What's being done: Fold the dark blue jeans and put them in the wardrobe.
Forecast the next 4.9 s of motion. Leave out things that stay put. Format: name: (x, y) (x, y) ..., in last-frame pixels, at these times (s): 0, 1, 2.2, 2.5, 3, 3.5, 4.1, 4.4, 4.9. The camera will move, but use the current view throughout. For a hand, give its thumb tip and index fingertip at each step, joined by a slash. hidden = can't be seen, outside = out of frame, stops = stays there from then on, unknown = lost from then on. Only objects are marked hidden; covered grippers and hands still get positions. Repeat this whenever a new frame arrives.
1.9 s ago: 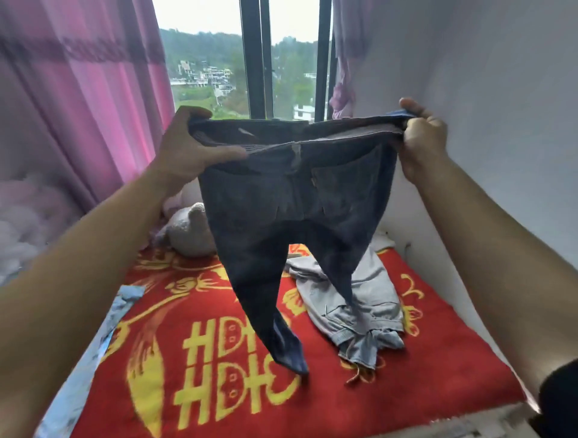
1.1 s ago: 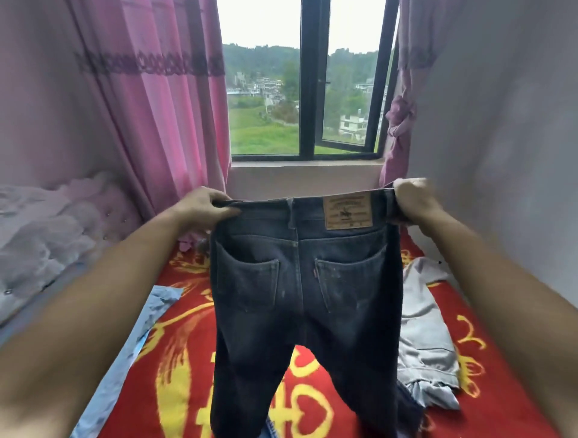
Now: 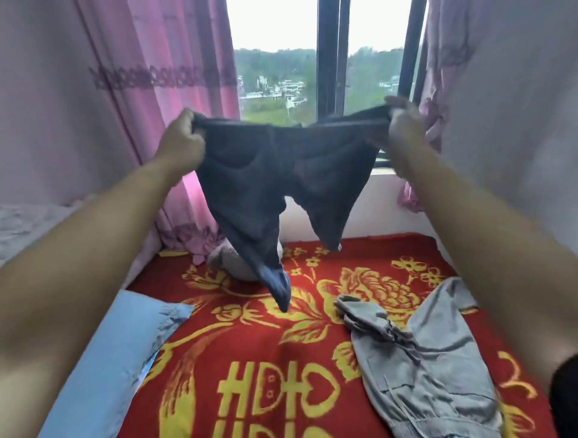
dark blue jeans: (282, 185) outside outside outside outside outside outside outside outside
left hand: (198, 135)/(208, 131) outside outside outside outside outside outside outside outside
right hand: (395, 100)/(388, 84) outside outside outside outside outside outside outside outside

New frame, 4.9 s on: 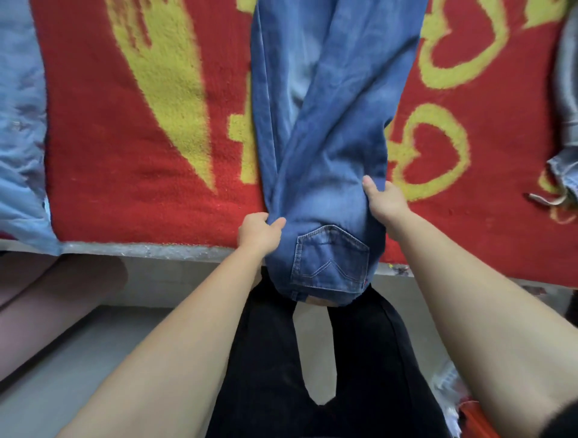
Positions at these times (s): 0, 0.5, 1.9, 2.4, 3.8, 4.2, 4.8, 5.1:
dark blue jeans: (327, 135) (334, 116) (344, 81) (336, 88) (332, 115) (318, 81) (300, 94) (308, 87)
left hand: (282, 219)/(276, 231) (285, 108)/(260, 87) outside outside outside outside outside outside
right hand: (362, 177)/(364, 189) (341, 83)/(340, 47) outside outside outside outside outside outside

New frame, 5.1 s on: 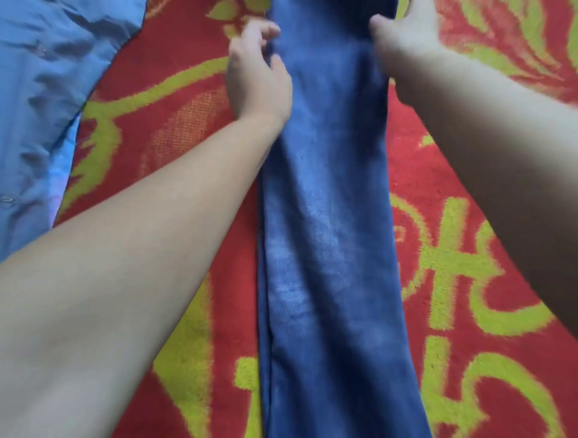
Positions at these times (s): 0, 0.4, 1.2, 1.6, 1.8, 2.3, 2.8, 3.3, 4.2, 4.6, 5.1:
dark blue jeans: (330, 244) (332, 264) (332, 264) (332, 264) (332, 264) (318, 276) (322, 287) (324, 252) (315, 278) (312, 299) (316, 256)
left hand: (267, 59)/(271, 32) (281, 110)/(265, 79) (278, 315)/(279, 279) outside/(270, 418) outside outside outside outside outside outside outside
right hand: (374, 23)/(385, 11) (323, 114)/(337, 78) (358, 330)/(364, 294) outside/(405, 434) outside outside outside outside outside outside outside/(409, 395)

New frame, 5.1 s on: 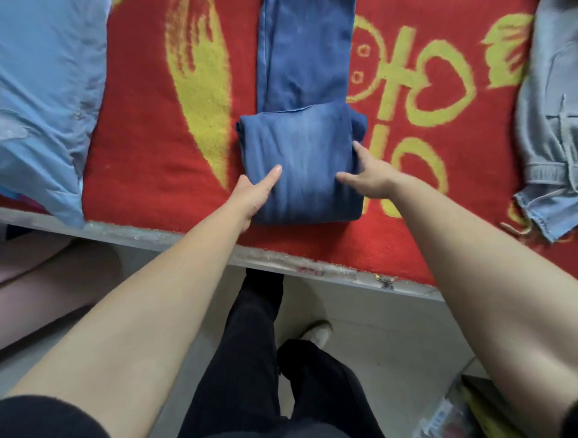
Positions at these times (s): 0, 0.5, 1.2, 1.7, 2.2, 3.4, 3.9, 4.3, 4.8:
dark blue jeans: (303, 140) (310, 164) (295, 178) (301, 184) (285, 131) (306, 166) (306, 169) (309, 175) (219, 181)
left hand: (282, 163)/(266, 176) (276, 166)/(265, 161) (283, 121)/(244, 111) (274, 153)/(273, 161) (222, 71)/(227, 108) (278, 70)/(275, 72) (302, 96)/(287, 74) (288, 158)/(285, 133) (164, 325)/(159, 261)
right hand: (336, 174)/(357, 144) (346, 158)/(352, 153) (330, 177)/(361, 149) (358, 125)/(351, 139) (352, 72)/(352, 107) (322, 104)/(321, 47) (321, 114)/(332, 80) (335, 139)/(323, 90) (282, 282)/(262, 203)

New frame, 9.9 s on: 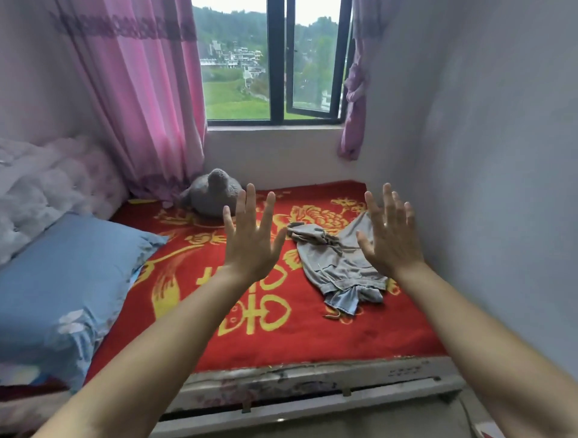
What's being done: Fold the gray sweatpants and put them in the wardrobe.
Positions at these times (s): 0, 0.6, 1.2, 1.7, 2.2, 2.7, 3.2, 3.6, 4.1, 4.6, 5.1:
gray sweatpants: (339, 257) (339, 257) (339, 257) (339, 257) (344, 273) (340, 257) (335, 244) (293, 238) (238, 241) (237, 237) (243, 165)
left hand: (284, 228)/(268, 195) (355, 209)/(346, 190) (346, 258)/(338, 249) (328, 293)/(328, 285) (327, 279)/(329, 277) (328, 256)/(325, 257) (318, 239)/(306, 243) (267, 206)/(251, 204) (165, 109)/(164, 103) (164, 121)/(160, 116) (188, 63)/(194, 55)
right hand: (361, 235)/(371, 193) (409, 222)/(420, 196) (387, 259)/(385, 250) (375, 296)/(371, 289) (368, 286)/(372, 282) (357, 286)/(365, 269) (363, 246)/(364, 245) (334, 199)/(341, 189) (311, 110)/(302, 96) (287, 118)/(283, 109) (288, 73)/(280, 64)

